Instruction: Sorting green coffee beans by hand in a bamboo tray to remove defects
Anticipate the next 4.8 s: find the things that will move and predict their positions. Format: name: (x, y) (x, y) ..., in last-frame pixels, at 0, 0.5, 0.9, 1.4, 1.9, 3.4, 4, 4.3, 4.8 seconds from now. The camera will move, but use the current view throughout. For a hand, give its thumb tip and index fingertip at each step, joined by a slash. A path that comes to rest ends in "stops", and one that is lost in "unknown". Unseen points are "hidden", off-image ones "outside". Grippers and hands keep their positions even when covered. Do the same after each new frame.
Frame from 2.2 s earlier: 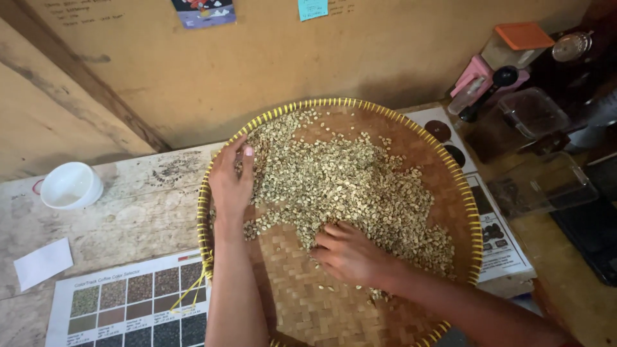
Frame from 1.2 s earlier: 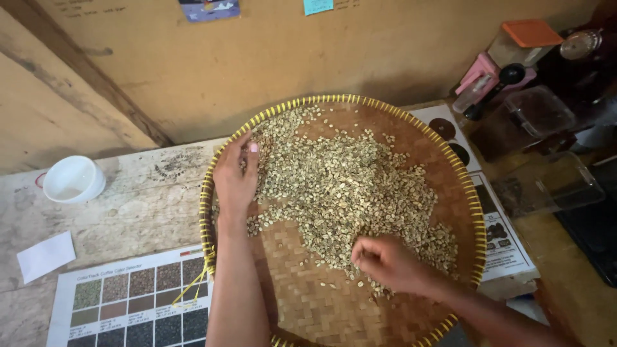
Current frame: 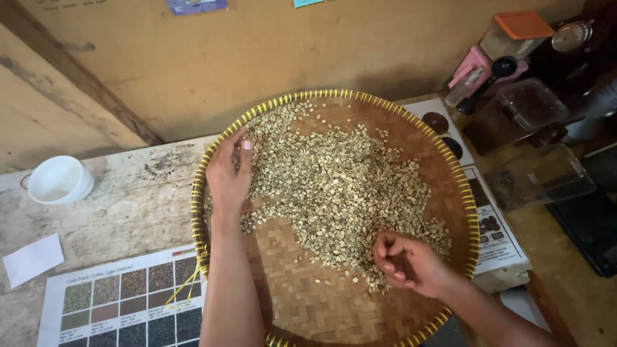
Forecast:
right hand: (389, 256)/(386, 257) (369, 270)/(359, 261) (378, 276)/(357, 267) (372, 265)/(375, 274) (393, 251)/(395, 264) (376, 269)/(380, 285) (378, 280)/(368, 273) (373, 283)/(372, 282) (505, 210)/(501, 205)

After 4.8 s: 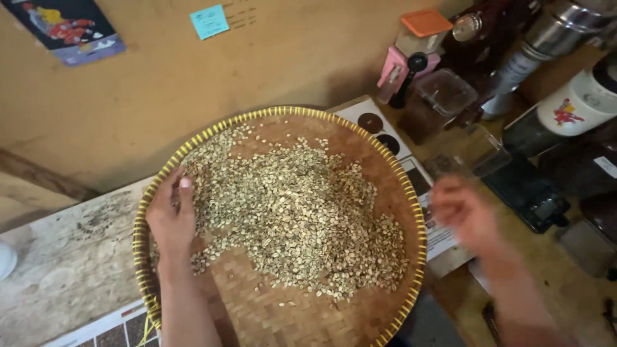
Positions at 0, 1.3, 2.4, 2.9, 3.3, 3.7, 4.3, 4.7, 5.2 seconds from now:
left hand: (183, 180)/(181, 168) (184, 180)/(182, 168) (183, 178)/(175, 164) (194, 177)/(186, 165) (212, 180)/(203, 164) (261, 194)/(264, 180) (206, 179)/(204, 166) (109, 206)/(127, 176) (105, 209)/(127, 176)
right hand: (440, 194)/(437, 190) (281, 302)/(270, 280) (222, 205)/(223, 179) (290, 227)/(290, 210) (287, 231)/(276, 219) (299, 270)/(279, 255) (268, 324)/(222, 305) outside/(227, 339) (173, 235)/(170, 218)

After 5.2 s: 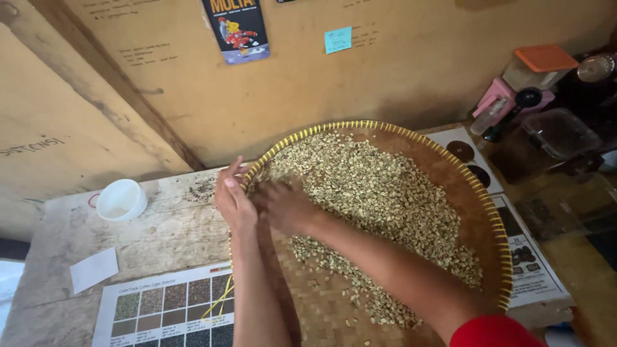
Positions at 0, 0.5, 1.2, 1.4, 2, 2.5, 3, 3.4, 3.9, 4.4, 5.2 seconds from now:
left hand: (224, 180)/(241, 157) (230, 177)/(246, 156) (237, 176)/(251, 155) (239, 177)/(252, 157) (243, 175)/(254, 155) stops
right hand: (259, 216)/(257, 201) (337, 224)/(339, 204) (296, 202)/(298, 199) (293, 201)/(297, 199) (297, 203)/(297, 198) (304, 210)/(300, 205) (298, 208)/(299, 209) (301, 210)/(299, 210) (326, 174)/(327, 177) (330, 175)/(327, 176) (328, 179)/(322, 177)

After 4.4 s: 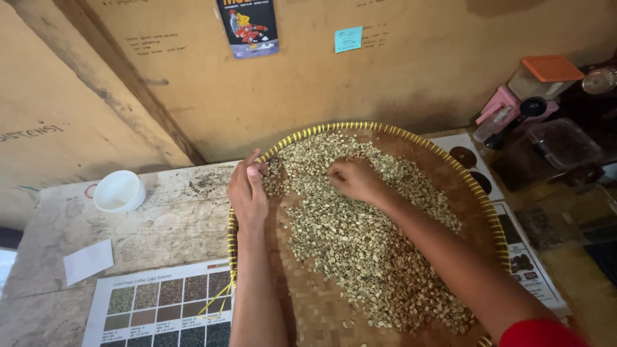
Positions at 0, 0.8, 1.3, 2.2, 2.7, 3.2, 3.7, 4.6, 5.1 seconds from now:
right hand: (333, 177)/(330, 177) (330, 180)/(324, 178) (335, 181)/(334, 178) (330, 172)/(332, 179) (324, 166)/(320, 175) (317, 174)/(312, 173) (313, 176)/(313, 177) (492, 204)/(484, 205) (600, 196)/(582, 186)

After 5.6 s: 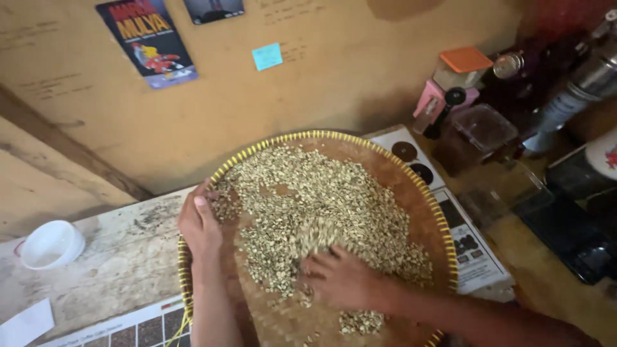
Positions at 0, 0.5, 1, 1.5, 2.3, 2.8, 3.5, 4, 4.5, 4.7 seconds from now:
left hand: (197, 199)/(207, 181) (226, 188)/(226, 173) (314, 214)/(317, 202) (265, 192)/(272, 178) (258, 192)/(259, 177) (260, 191)/(258, 177) (259, 191)/(257, 176) stops
right hand: (323, 305)/(295, 279) (309, 222)/(308, 199) (344, 209)/(351, 193) (349, 313)/(346, 313) (303, 269)/(301, 266) (302, 270)/(303, 267) (306, 269)/(310, 270) (308, 274)/(310, 274) (309, 272)/(314, 275) (307, 273)/(310, 273)

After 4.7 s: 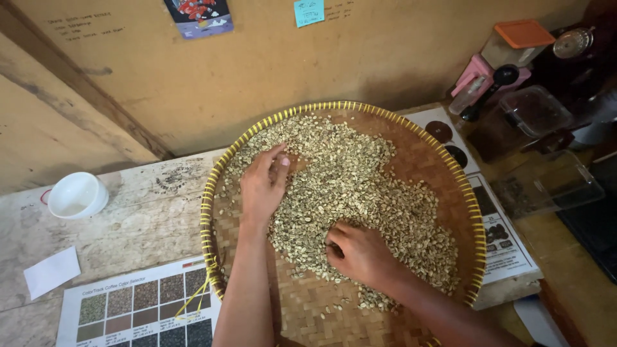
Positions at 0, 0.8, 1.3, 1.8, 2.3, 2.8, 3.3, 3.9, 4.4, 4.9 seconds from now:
left hand: (285, 159)/(285, 145) (284, 158)/(283, 144) (286, 160)/(283, 145) (287, 160)/(285, 145) (285, 158)/(284, 144) (287, 160)/(286, 144) (273, 161)/(272, 146) (258, 154)/(256, 141) (230, 154)/(225, 140) (249, 156)/(246, 141)
right hand: (330, 249)/(333, 249) (326, 245)/(325, 244) (323, 249)/(320, 248) (321, 248)/(325, 248) (336, 245)/(335, 257) (520, 178)/(523, 175) (396, 250)/(391, 235) (302, 311)/(290, 292) (236, 223)/(244, 202) (337, 225)/(334, 206)

